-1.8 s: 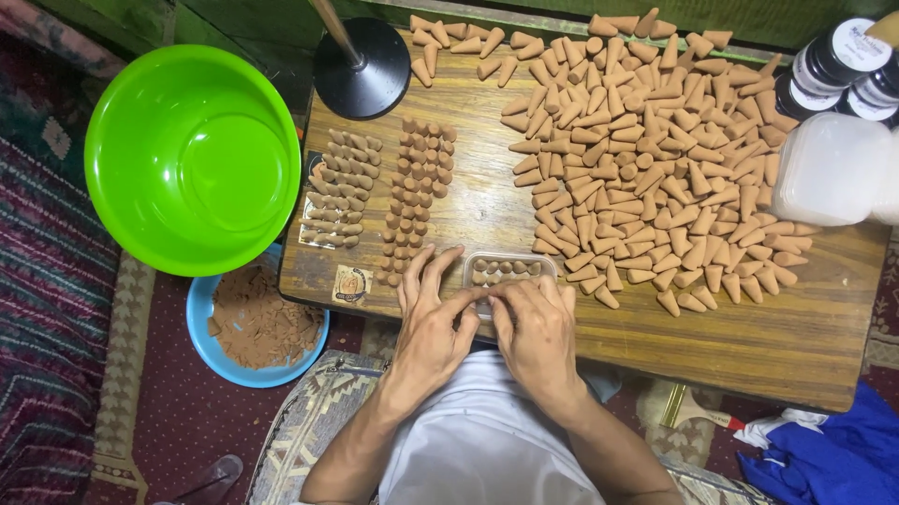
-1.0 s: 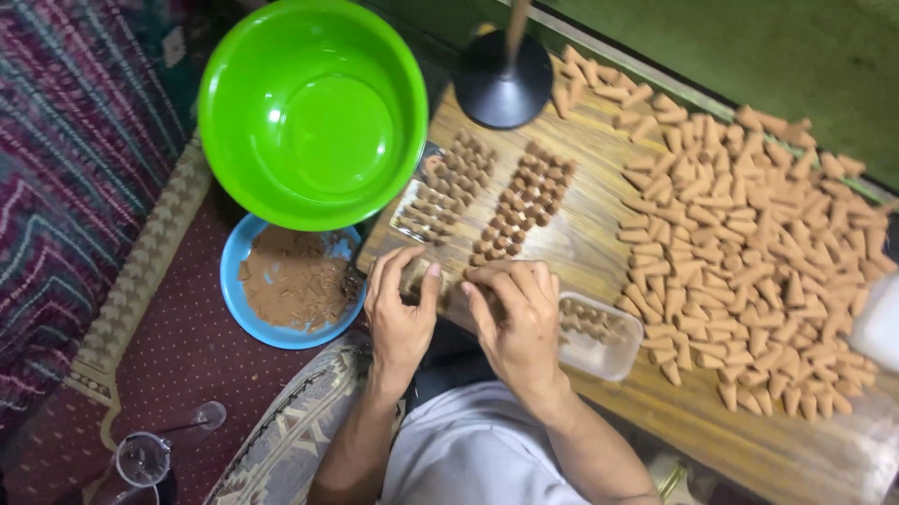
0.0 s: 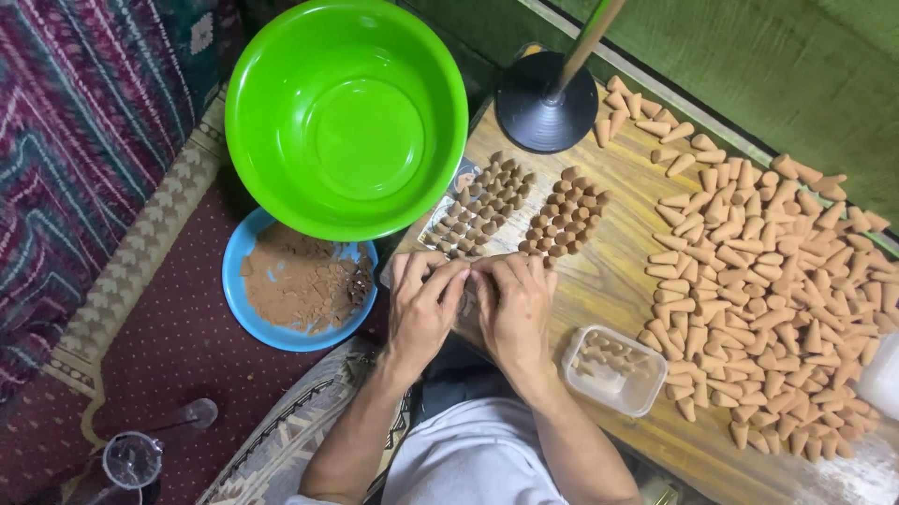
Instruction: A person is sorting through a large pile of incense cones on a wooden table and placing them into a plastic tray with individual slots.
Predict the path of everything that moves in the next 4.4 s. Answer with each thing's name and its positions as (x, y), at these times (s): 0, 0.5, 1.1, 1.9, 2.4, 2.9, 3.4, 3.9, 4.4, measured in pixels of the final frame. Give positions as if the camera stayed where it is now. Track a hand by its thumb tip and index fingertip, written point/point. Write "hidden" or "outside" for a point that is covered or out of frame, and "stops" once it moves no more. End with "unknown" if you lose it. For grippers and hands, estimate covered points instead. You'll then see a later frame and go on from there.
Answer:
small brown incense cone: hidden (545, 347) (630, 386) (611, 376) (601, 369) (593, 369) (584, 369) stops
left hand: (464, 269)/(466, 264) (556, 355)/(547, 347) (652, 405)/(646, 392) (618, 388)/(608, 384) (612, 385)/(611, 375) (552, 343)/(547, 334) (455, 269)/(449, 257) (452, 249)/(452, 244) (454, 254)/(450, 251)
right hand: (475, 274)/(474, 273) (565, 359)/(565, 358) (658, 408)/(654, 399) (623, 389)/(619, 386) (624, 388)/(621, 381) (578, 360)/(582, 352) (471, 289)/(477, 280) (461, 256)/(460, 249) (461, 257)/(462, 256)

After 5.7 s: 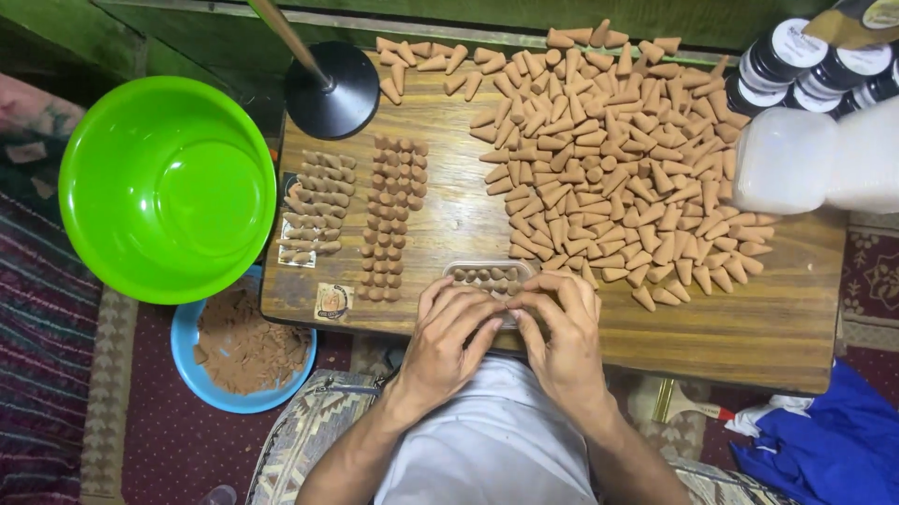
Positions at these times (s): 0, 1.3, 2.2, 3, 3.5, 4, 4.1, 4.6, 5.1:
small brown incense cone: (507, 311) (492, 308) (480, 306) (485, 312) stops
left hand: (500, 321)/(505, 306) (503, 326)/(486, 300) (501, 327)/(475, 299) (501, 338)/(482, 307) (488, 330)/(478, 309) (484, 332)/(481, 304) (485, 326)/(473, 302) (482, 326)/(464, 305) (473, 323)/(459, 304)
right hand: (516, 309)/(511, 306) (505, 303)/(503, 297) (495, 298)/(498, 293) (495, 312)/(504, 306) (499, 321)/(505, 316) (497, 319)/(502, 315) (500, 316)/(506, 316) (506, 314)/(512, 311) (502, 323)/(501, 314)

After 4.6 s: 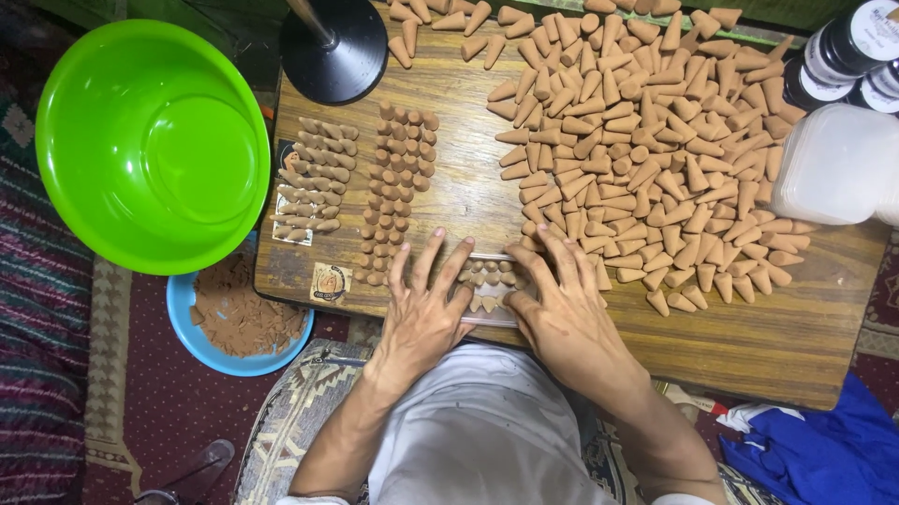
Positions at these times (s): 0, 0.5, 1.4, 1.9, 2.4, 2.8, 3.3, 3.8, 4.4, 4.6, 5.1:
small brown incense cone: hidden hidden hidden hidden hidden hidden hidden hidden hidden (280, 231) (276, 258)
left hand: (486, 314)/(468, 290) (477, 310)/(463, 290) (478, 316)/(474, 291) (476, 318)/(475, 291) (476, 318)/(476, 292) (478, 317)/(478, 295) (481, 312)/(478, 291) (422, 322)/(393, 286) (261, 242)/(260, 241) (265, 237)/(264, 234) (260, 266)/(258, 258)
right hand: (514, 307)/(520, 303) (509, 317)/(508, 306) (478, 359)/(489, 290) (487, 326)/(491, 290) (483, 326)/(490, 292) (489, 324)/(493, 291) (496, 327)/(502, 289) (411, 327)/(413, 284) (277, 240)/(275, 229) (283, 233)/(282, 229) (277, 262)/(279, 258)

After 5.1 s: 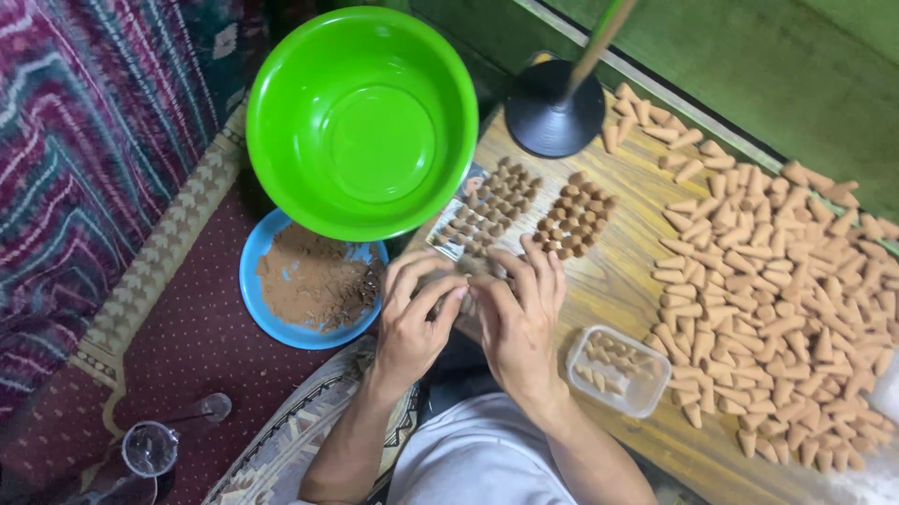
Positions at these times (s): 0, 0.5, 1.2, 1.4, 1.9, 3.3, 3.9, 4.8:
small brown incense cone: (469, 281) (625, 398) (650, 403) (648, 401) (651, 396) (640, 397) stops
left hand: (464, 286)/(465, 278) (627, 395)/(632, 391) (654, 419)/(643, 414) (651, 416)/(641, 412) (664, 447)/(641, 397) (630, 420)/(620, 398) (621, 417)/(619, 390) (621, 415)/(629, 384)
right hand: (472, 286)/(474, 283) (631, 400)/(628, 390) (660, 419)/(656, 418) (663, 416)/(655, 416) (668, 415)/(668, 402) (645, 398)/(651, 387) (634, 410)/(637, 406) (647, 391)/(647, 390)

